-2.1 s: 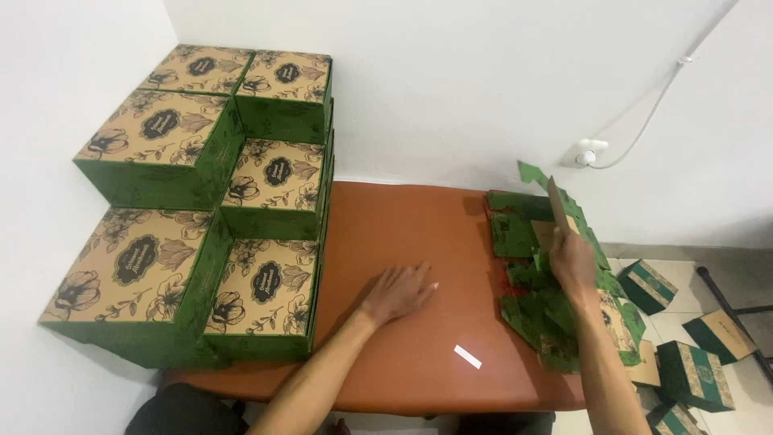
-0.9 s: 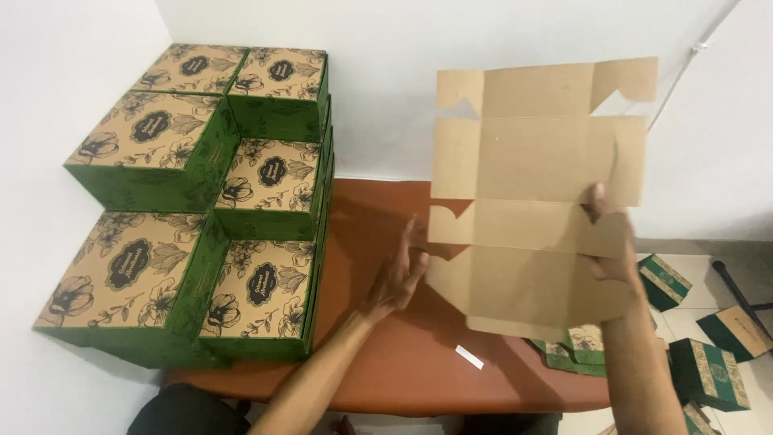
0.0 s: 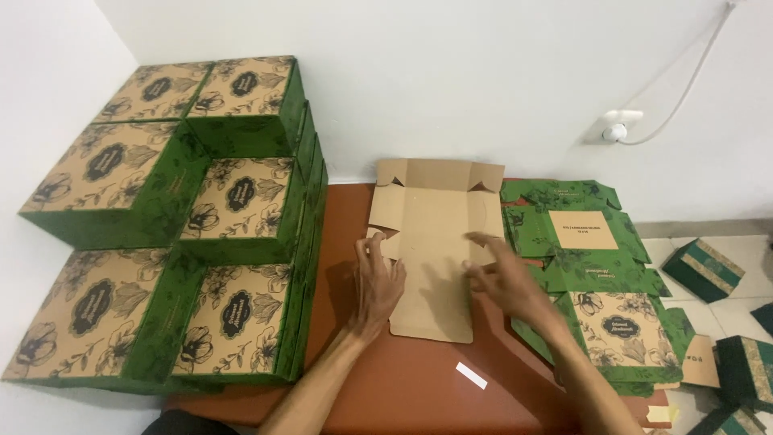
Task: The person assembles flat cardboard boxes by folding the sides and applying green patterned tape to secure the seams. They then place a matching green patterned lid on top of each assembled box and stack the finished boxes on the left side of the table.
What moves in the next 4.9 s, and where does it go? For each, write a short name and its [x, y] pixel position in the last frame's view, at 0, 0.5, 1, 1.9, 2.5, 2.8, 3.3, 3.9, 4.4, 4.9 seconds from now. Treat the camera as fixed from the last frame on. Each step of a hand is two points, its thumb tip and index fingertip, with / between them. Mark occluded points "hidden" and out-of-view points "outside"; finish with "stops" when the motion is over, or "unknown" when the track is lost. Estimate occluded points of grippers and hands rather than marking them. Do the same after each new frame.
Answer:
green and kraft floral cardboard box: [435, 242] [439, 239] [439, 240] [440, 241] [440, 246] [441, 244] [444, 245] [441, 247] [442, 233] [441, 220]
left hand: [397, 262]/[385, 235] [426, 294]/[424, 281] [436, 293]/[431, 274] [399, 246]/[384, 231] [441, 290]/[431, 264] [436, 299]/[427, 251] [404, 285]/[406, 259] [416, 281]/[403, 241] [400, 283]/[405, 248] [385, 267]/[391, 237]
right hand: [465, 268]/[467, 235] [445, 290]/[441, 282] [452, 295]/[444, 279] [484, 252]/[492, 224] [462, 267]/[455, 266] [463, 268]/[456, 263] [486, 224]/[468, 225] [474, 265]/[474, 236] [487, 245]/[486, 230] [491, 233]/[504, 211]

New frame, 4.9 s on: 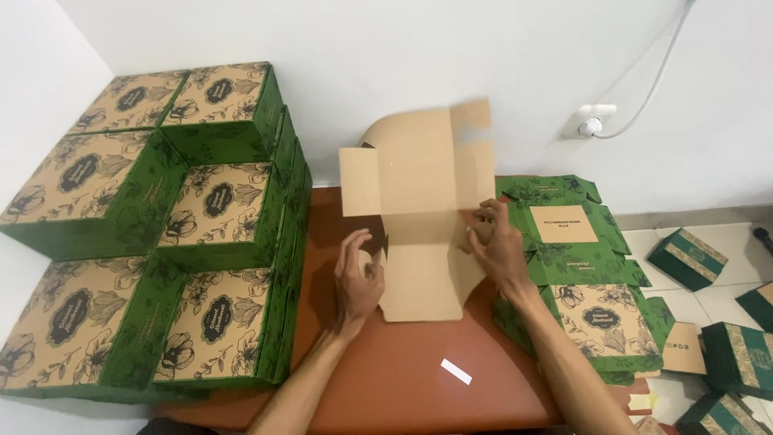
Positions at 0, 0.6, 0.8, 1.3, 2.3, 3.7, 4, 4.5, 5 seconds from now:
green and kraft floral cardboard box: [420, 220] [416, 243] [417, 244] [411, 238] [412, 237] [419, 233] [418, 223] [422, 229] [426, 233]
left hand: [367, 268]/[371, 238] [420, 313]/[427, 291] [429, 348]/[432, 312] [421, 314]/[418, 305] [384, 262]/[377, 253] [409, 308]/[404, 283] [416, 282]/[413, 278] [389, 261]/[326, 219] [391, 259]/[349, 225]
right hand: [470, 231]/[481, 209] [469, 244]/[467, 225] [458, 237]/[461, 227] [434, 276]/[426, 256] [449, 269]/[462, 269] [445, 286]/[443, 257] [446, 269]/[439, 253] [462, 241]/[460, 248] [472, 219]/[479, 231]

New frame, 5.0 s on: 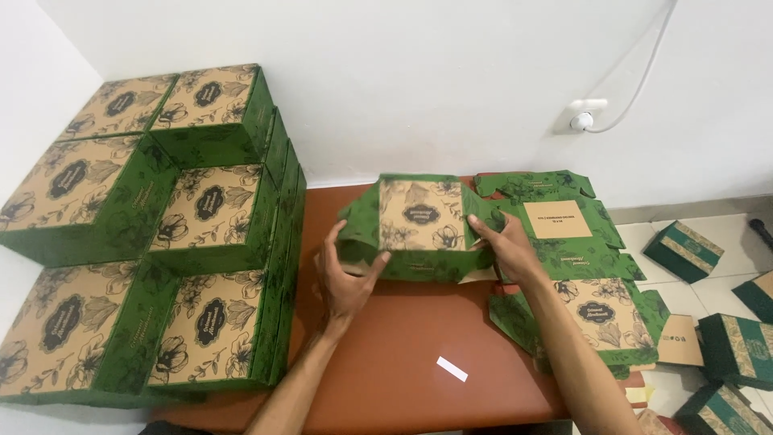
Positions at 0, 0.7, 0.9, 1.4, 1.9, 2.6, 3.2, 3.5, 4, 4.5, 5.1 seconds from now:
green and kraft floral cardboard box: [420, 230] [411, 251] [410, 252] [415, 247] [406, 243] [405, 253] [401, 266] [410, 278] [403, 292] [396, 277] [391, 268]
left hand: [386, 257]/[343, 223] [379, 265]/[356, 242] [378, 267]/[352, 238] [361, 252]/[350, 231] [364, 264]/[373, 269] [410, 291]/[399, 266] [413, 301]/[380, 261] [432, 324]/[397, 273] [389, 298]/[396, 267] [372, 253]/[386, 246] [413, 283]/[406, 249]
right hand: [467, 215]/[474, 227] [429, 263]/[446, 221] [438, 262]/[443, 220] [454, 244]/[471, 222] [463, 274]/[440, 261] [434, 261]/[430, 248] [426, 265]/[417, 239] [417, 270]/[412, 243] [433, 269]/[428, 258] [429, 273]/[432, 235] [422, 258]/[428, 229]

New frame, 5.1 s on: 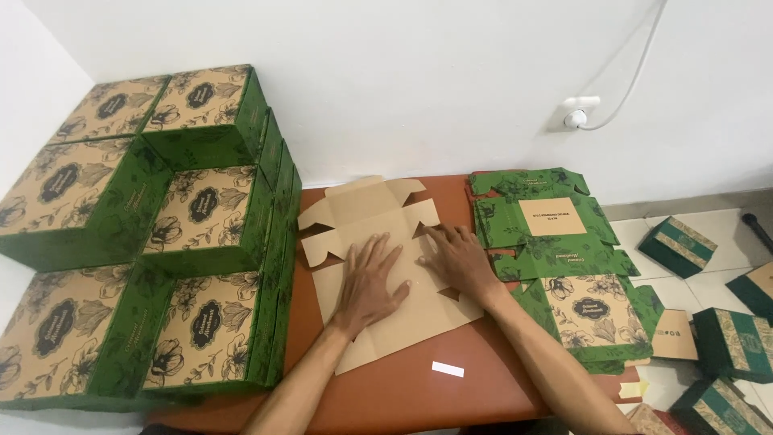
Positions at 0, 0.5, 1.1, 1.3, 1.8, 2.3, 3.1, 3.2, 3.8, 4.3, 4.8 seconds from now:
green and kraft floral cardboard box: [386, 268] [406, 263] [403, 255] stops
left hand: [409, 283]/[401, 249] [415, 307]/[409, 261] [375, 261]/[362, 243] [371, 258]/[354, 240] [362, 253]/[351, 235] [392, 275]/[396, 244] [407, 293]/[405, 251] [403, 285]/[398, 252] [415, 303]/[401, 252] [374, 294]/[387, 242] [362, 266]/[364, 229]
right hand: [417, 258]/[422, 229] [440, 258]/[441, 242] [422, 265]/[416, 255] [424, 272]/[415, 255] [423, 272]/[418, 251] [421, 263]/[409, 246] [422, 256]/[409, 235] [421, 263]/[415, 241] [437, 250]/[435, 222] [438, 231]/[456, 202] [447, 231]/[447, 213]

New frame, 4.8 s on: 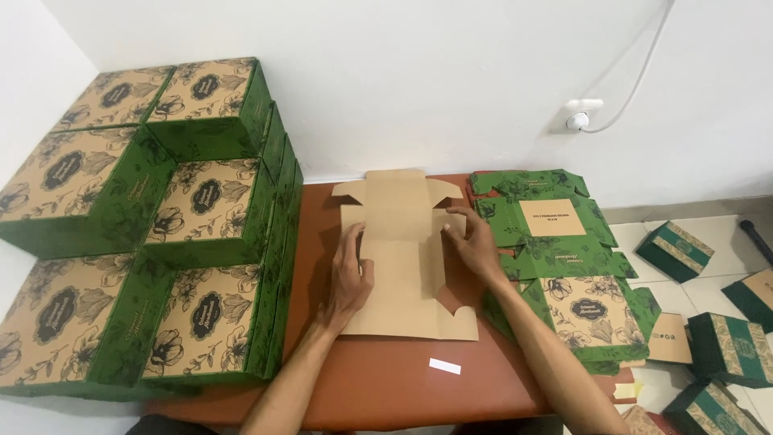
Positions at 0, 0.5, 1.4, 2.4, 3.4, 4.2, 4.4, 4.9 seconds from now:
green and kraft floral cardboard box: [402, 254] [398, 250] [407, 230] [405, 232] [405, 238] [402, 243] [403, 242] [431, 219]
left hand: [362, 262]/[365, 225] [365, 264]/[348, 231] [373, 267]/[377, 263] [393, 274]/[393, 238] [406, 285]/[423, 273] [413, 312]/[422, 310] [408, 309]/[418, 306] [359, 248]/[373, 247]
right hand: [448, 229]/[448, 211] [426, 273]/[446, 281] [437, 258]/[440, 244] [428, 273]/[422, 239] [442, 286]/[427, 267] [443, 232]/[441, 208] [453, 223]/[448, 207] [469, 240]/[472, 233]

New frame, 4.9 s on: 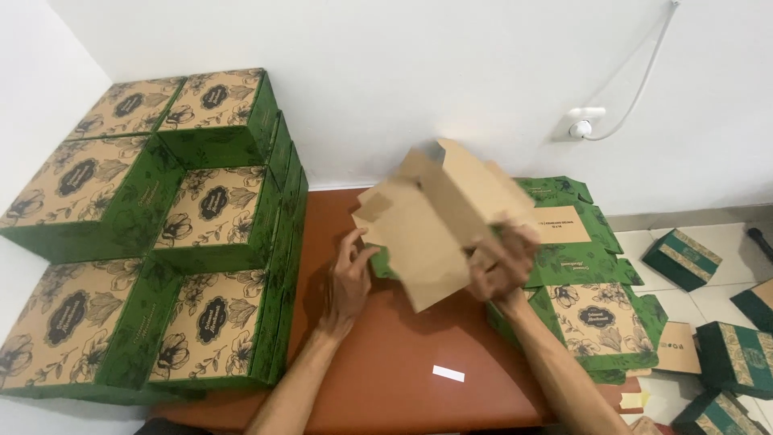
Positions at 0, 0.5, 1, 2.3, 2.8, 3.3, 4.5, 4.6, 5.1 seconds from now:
green and kraft floral cardboard box: [435, 226] [437, 230] [457, 231] [451, 240] [450, 242] [448, 239] [395, 244] [399, 243] [392, 240]
left hand: [363, 254]/[376, 253] [353, 273]/[356, 222] [378, 257]/[382, 254] [399, 266]/[397, 265] [393, 263]/[392, 264] [395, 265]/[394, 264] [414, 292]/[404, 274] [407, 288]/[396, 261] [401, 276]/[388, 267]
right hand: [472, 247]/[475, 239] [421, 289]/[414, 267] [441, 241]/[437, 245] [415, 271]/[409, 245] [485, 287]/[461, 272] [454, 264]/[453, 264] [419, 262]/[428, 250] [439, 253]/[439, 238] [419, 274]/[418, 267]

